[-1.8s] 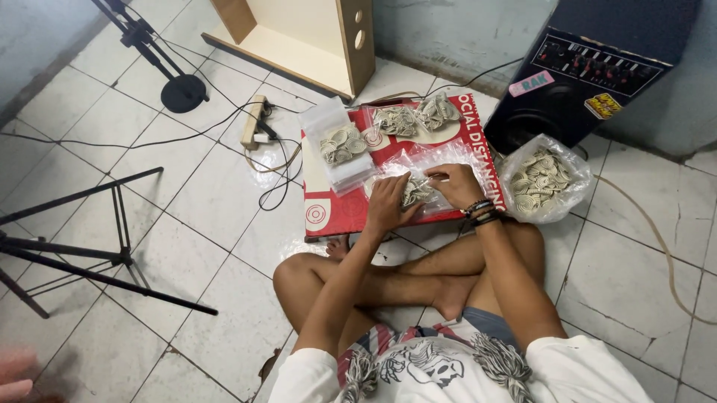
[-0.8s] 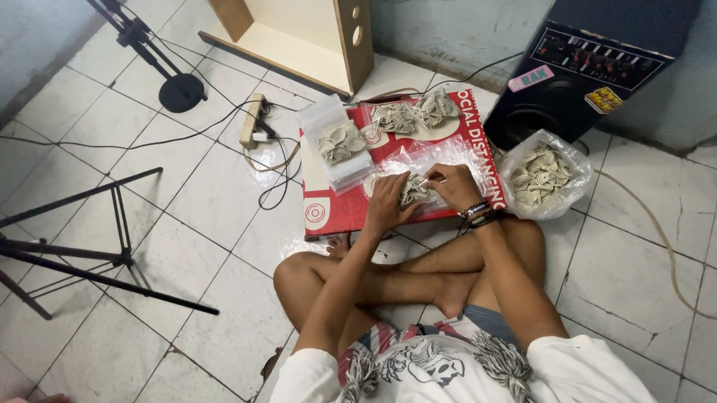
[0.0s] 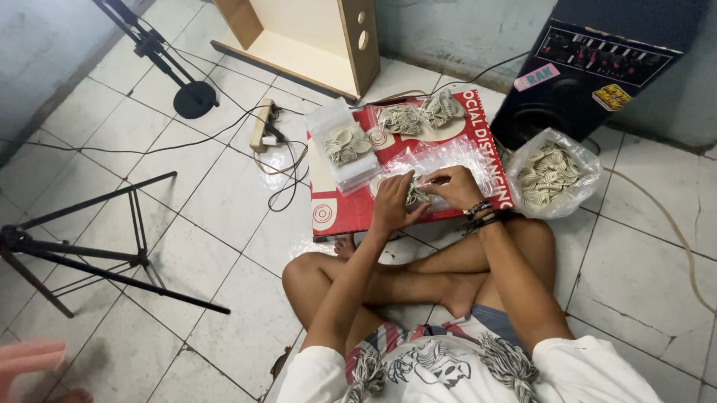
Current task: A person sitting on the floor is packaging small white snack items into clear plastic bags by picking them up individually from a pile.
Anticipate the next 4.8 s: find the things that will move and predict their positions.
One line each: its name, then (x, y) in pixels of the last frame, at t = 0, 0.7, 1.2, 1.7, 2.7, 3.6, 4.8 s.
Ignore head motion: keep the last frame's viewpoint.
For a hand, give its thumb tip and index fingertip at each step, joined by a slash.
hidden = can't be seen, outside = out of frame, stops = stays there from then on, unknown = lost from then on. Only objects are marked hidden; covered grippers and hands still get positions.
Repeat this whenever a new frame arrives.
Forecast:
small clear zip bag of striped snacks: (412, 193) (417, 190) (435, 187) (434, 204) (429, 201) (422, 207) (437, 201)
left hand: (429, 204)/(414, 170) (428, 197)/(415, 168) (428, 175)/(442, 161) (436, 176)/(454, 170) (437, 172)/(448, 172) (433, 169)/(436, 187) (441, 166)/(451, 184)
right hand: (422, 189)/(422, 183) (427, 176)/(423, 176) (443, 183)/(445, 161) (441, 189)/(442, 174) (451, 184)/(454, 177) (433, 195)/(429, 184) (463, 184)/(468, 176)

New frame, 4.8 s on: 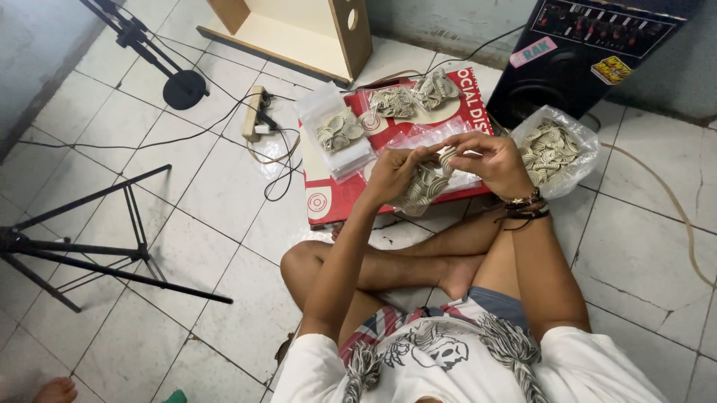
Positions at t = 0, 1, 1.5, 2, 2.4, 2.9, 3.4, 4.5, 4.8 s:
small clear zip bag of striped snacks: (425, 182) (419, 174) (412, 182) (425, 182) (427, 183) (423, 183) (419, 190) (418, 204) (417, 201)
left hand: (425, 146)/(437, 164) (407, 127)/(432, 135) (403, 137)/(425, 136) (436, 180)/(429, 155) (437, 174)/(423, 159) (429, 171)/(421, 172) (431, 162)/(422, 167) (436, 185)/(433, 165) (428, 184)/(422, 162)
right hand: (451, 163)/(456, 155) (447, 170)/(453, 146) (428, 179)/(431, 171) (443, 162)/(446, 159) (444, 158)/(448, 155) (440, 170)/(441, 162) (435, 166)/(434, 161) (435, 193)/(445, 179) (442, 189)/(457, 175)

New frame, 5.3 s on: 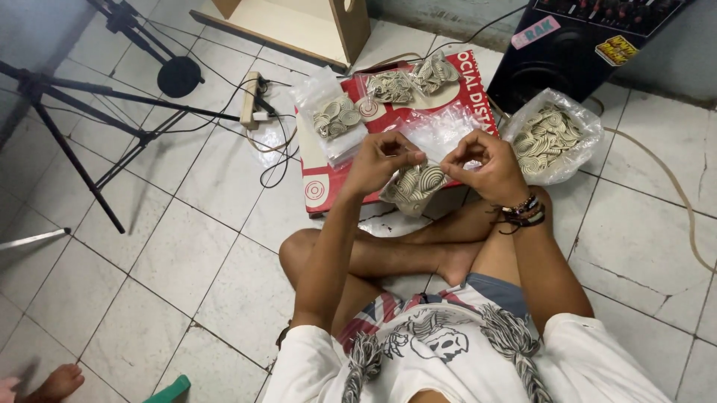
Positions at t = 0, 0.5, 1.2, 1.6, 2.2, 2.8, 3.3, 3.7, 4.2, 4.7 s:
small clear zip bag of striped snacks: (417, 184) (416, 180) (419, 184) (419, 183) (419, 188) (419, 190) (410, 182) (418, 182) (438, 188) (448, 182)
left hand: (425, 159)/(417, 153) (418, 146)/(420, 145) (433, 156)/(429, 147) (436, 158)/(427, 138) (430, 170)/(426, 159) (429, 174)/(426, 165) (423, 167)/(420, 156) (428, 165)/(423, 154) (426, 185)/(430, 179) (438, 177)/(436, 166)
right hand: (443, 170)/(459, 156) (434, 163)/(438, 147) (430, 169)/(437, 152) (427, 166)/(437, 153) (424, 175)/(435, 159) (439, 197)/(449, 180) (424, 182)/(437, 172) (434, 184)/(451, 177) (436, 189)/(446, 181) (448, 170)/(453, 162)

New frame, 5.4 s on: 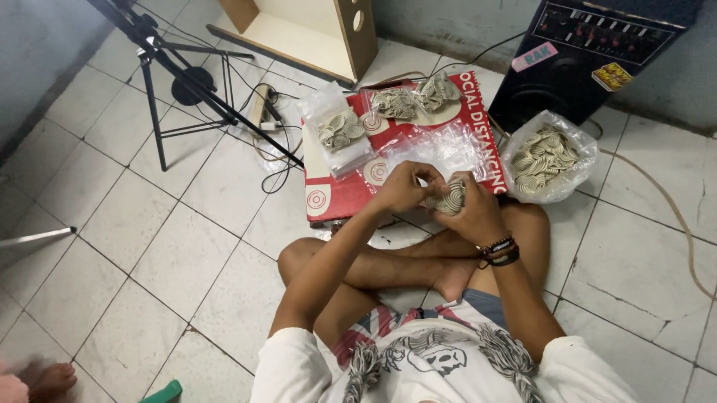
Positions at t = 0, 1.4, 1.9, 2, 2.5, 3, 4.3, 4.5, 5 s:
small clear zip bag of striped snacks: (449, 198) (450, 207) (447, 204) (447, 206) (440, 211) (436, 216) stops
left hand: (445, 191)/(445, 188) (426, 213)/(425, 208) (437, 208)/(437, 203) (440, 206)/(440, 201) (447, 205)/(443, 200) (444, 209)/(441, 205) (417, 218)/(415, 214) (415, 218)/(414, 214) (422, 213)/(424, 208)
right hand: (434, 214)/(452, 180) (431, 221)/(450, 194) (431, 223)/(443, 196) (431, 224)/(445, 194) (432, 228)/(447, 199) (431, 234)/(443, 204) (436, 209)/(438, 204) stops

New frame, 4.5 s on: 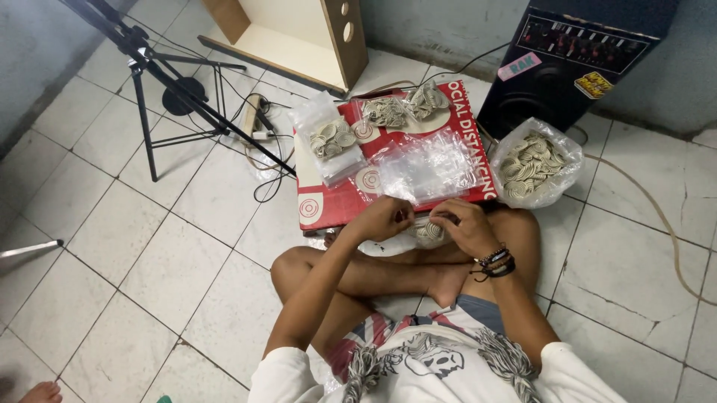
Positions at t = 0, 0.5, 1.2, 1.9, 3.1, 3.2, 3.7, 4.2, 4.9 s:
left hand: (409, 226)/(408, 221) (416, 220)/(418, 215) (418, 209)/(417, 185) (415, 212)/(414, 185) (406, 222)/(411, 206) (407, 224)/(414, 207) (416, 213)/(406, 199) (422, 217)/(418, 213) (424, 221)/(422, 216)
right hand: (431, 220)/(431, 216) (429, 218)/(427, 214) (441, 204)/(438, 203) (426, 211)/(431, 206) (419, 226)/(424, 222) (418, 225)/(421, 220) (412, 233)/(420, 207) (414, 238)/(421, 209) (417, 249)/(423, 222)

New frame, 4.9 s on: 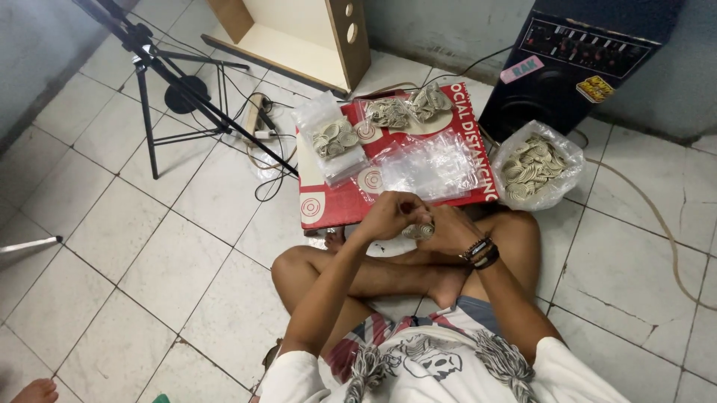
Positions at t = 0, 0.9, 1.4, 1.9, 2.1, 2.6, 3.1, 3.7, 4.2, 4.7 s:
small clear zip bag of striped snacks: (419, 226) (437, 224) (433, 207) (400, 153) (376, 131) (379, 141) stops
left hand: (427, 221)/(425, 216) (417, 228)/(415, 222) (405, 210)/(405, 208) (369, 160)/(374, 162) (352, 144)/(356, 146) (359, 155)/(357, 155) (364, 157)/(362, 155) (392, 194)/(398, 192) (406, 208)/(404, 204) (410, 209)/(409, 205)
right hand: (419, 249)/(426, 223) (431, 245)/(429, 214) (426, 232)/(432, 189) (427, 170)/(433, 135) (414, 174)/(420, 143) (404, 185)/(408, 175) (428, 194)/(425, 178) (457, 197)/(454, 185) (448, 202)/(441, 183) (415, 218)/(415, 196)

